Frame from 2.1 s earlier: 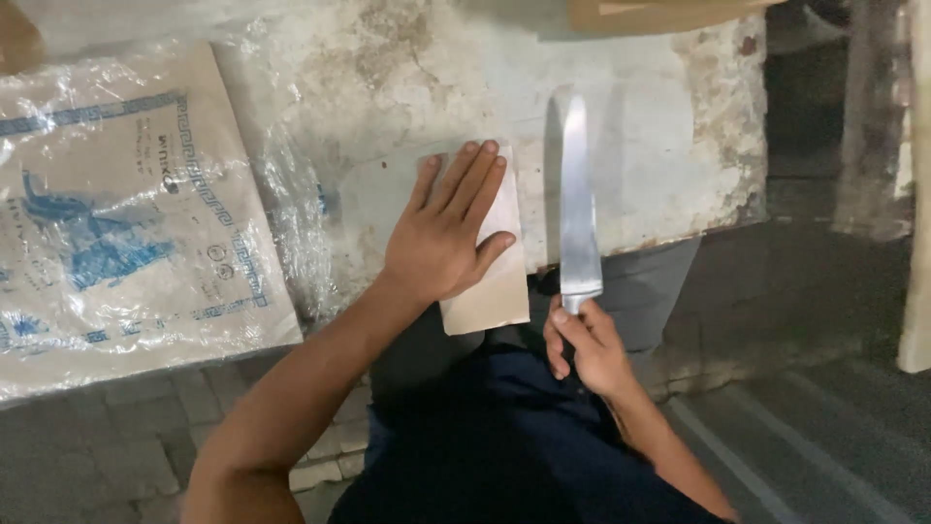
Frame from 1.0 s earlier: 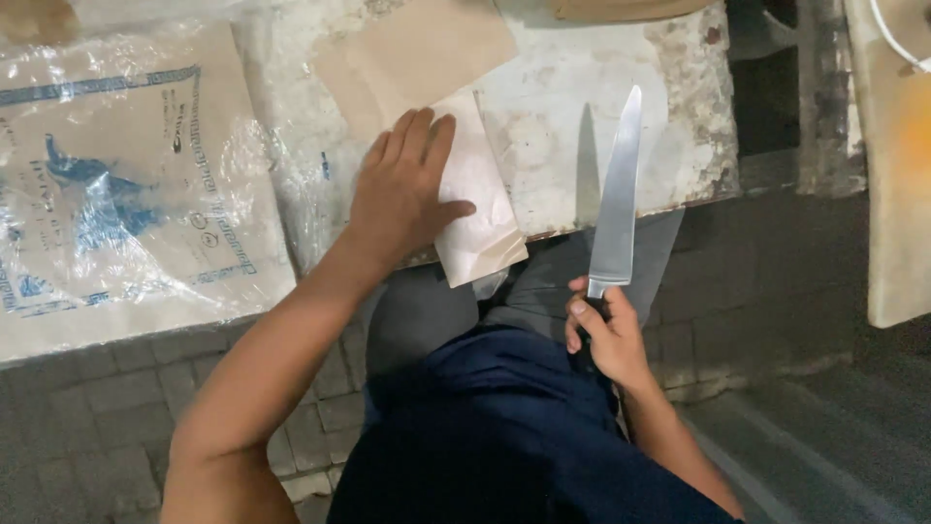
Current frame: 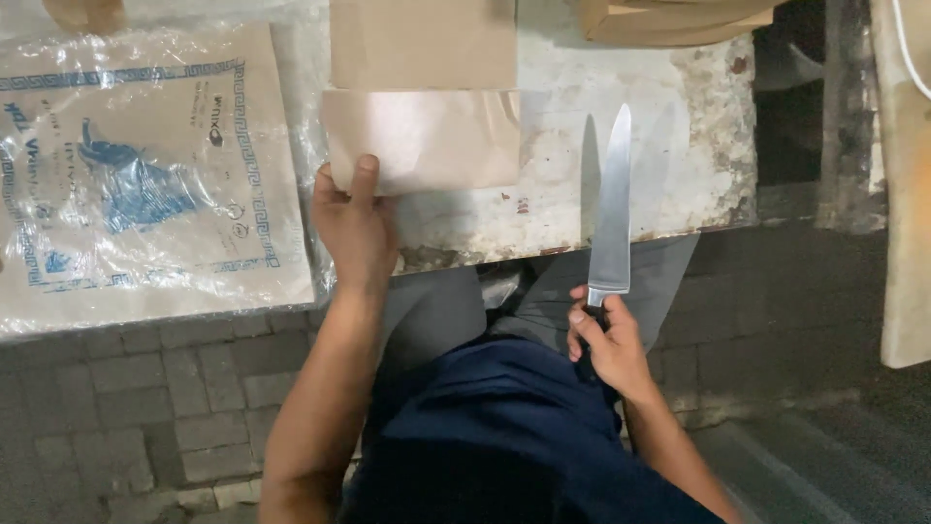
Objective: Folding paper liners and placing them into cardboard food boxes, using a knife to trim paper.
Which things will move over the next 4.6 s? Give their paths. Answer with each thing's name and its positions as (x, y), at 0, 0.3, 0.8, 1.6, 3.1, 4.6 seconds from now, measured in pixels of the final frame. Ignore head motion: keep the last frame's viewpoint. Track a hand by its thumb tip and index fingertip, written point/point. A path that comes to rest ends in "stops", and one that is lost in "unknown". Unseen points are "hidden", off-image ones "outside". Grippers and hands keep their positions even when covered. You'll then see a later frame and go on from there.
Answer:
chef's knife with black handle: (611, 240) (611, 244) (578, 257) (603, 328) (535, 262) (581, 221)
brown paper liner: (425, 140) (503, 187) (495, 158) (463, 129) (493, 153) (507, 197)
left hand: (371, 152)/(359, 158) (480, 271)/(472, 269) (452, 217)/(413, 185) (463, 187)/(464, 187) (544, 190)/(524, 122) (547, 193)/(543, 126)
right hand: (575, 312)/(573, 296) (573, 314)/(573, 297) (565, 325)/(560, 318) (614, 382)/(601, 390) (528, 283)/(513, 302) (560, 266)/(543, 281)

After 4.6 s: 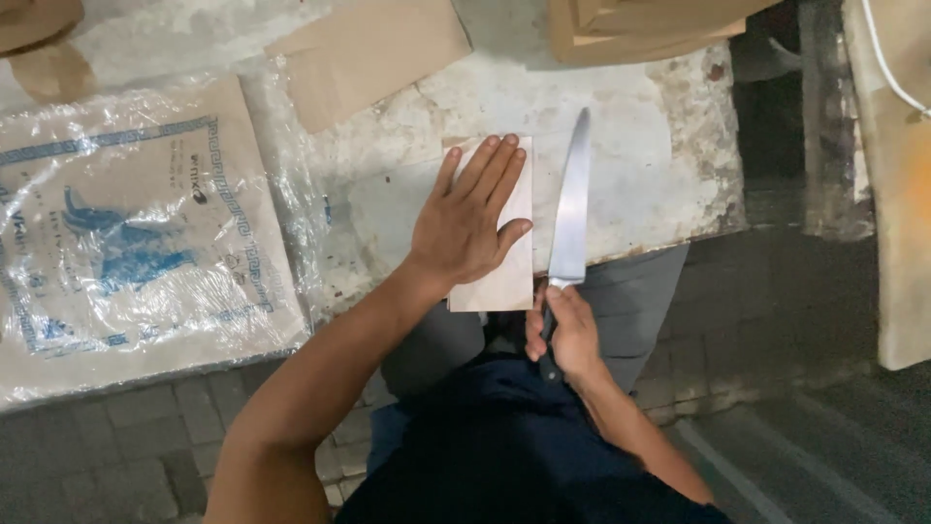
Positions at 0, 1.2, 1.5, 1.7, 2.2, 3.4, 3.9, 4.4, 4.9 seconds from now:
chef's knife with black handle: (569, 240) (591, 177) (586, 159) (569, 133) (556, 134) (576, 154) stops
brown paper liner: (492, 226) (486, 233) (486, 233) (489, 216) (417, 152) hidden (333, 144) stops
brown paper liner: hidden (324, 76) (231, 89) stops
open cardboard food box: hidden outside outside outside outside (353, 14) (314, 53) (318, 39) (318, 39)
left hand: (529, 221)/(520, 154) (289, 78)/(269, 74) (484, 287)/(482, 203) (492, 325)/(517, 280) (332, 149)/(315, 126) (672, 522)/(727, 437) outside outside (642, 511)/(638, 500)
right hand: (552, 287)/(536, 303) (632, 237)/(641, 196) (628, 223)/(636, 184) (609, 196)/(618, 154) (584, 206)/(604, 149) (437, 124)/(420, 120) (383, 98)/(367, 32) unknown

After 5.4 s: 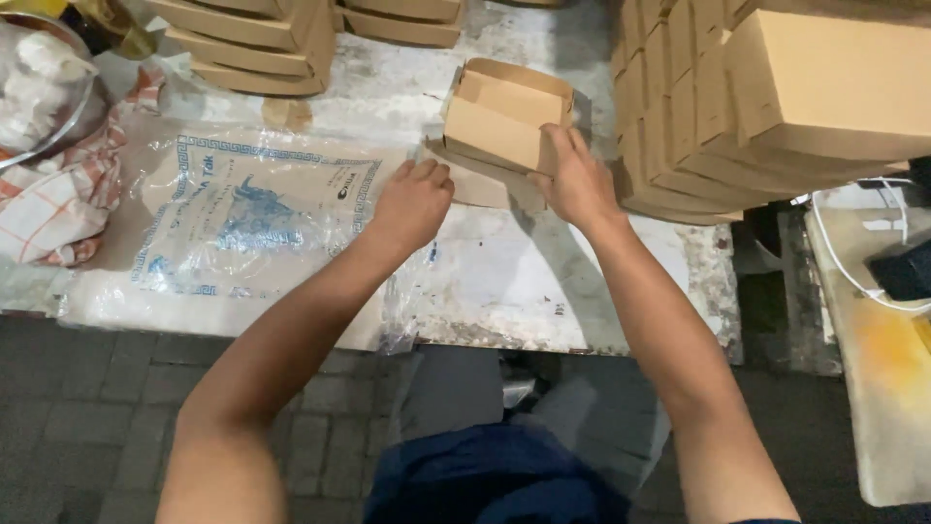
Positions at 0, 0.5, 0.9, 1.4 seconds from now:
brown paper liner: (477, 183) (401, 99) (509, 183) (538, 259)
open cardboard food box: (506, 116) (534, 209) (523, 272) (523, 225)
left hand: (438, 200)/(443, 187) (355, 135)/(355, 121) (423, 194)/(427, 169) (499, 295)/(509, 287)
right hand: (539, 178)/(547, 125) (590, 283)/(595, 267) (562, 313)/(549, 304) (564, 336)/(570, 310)

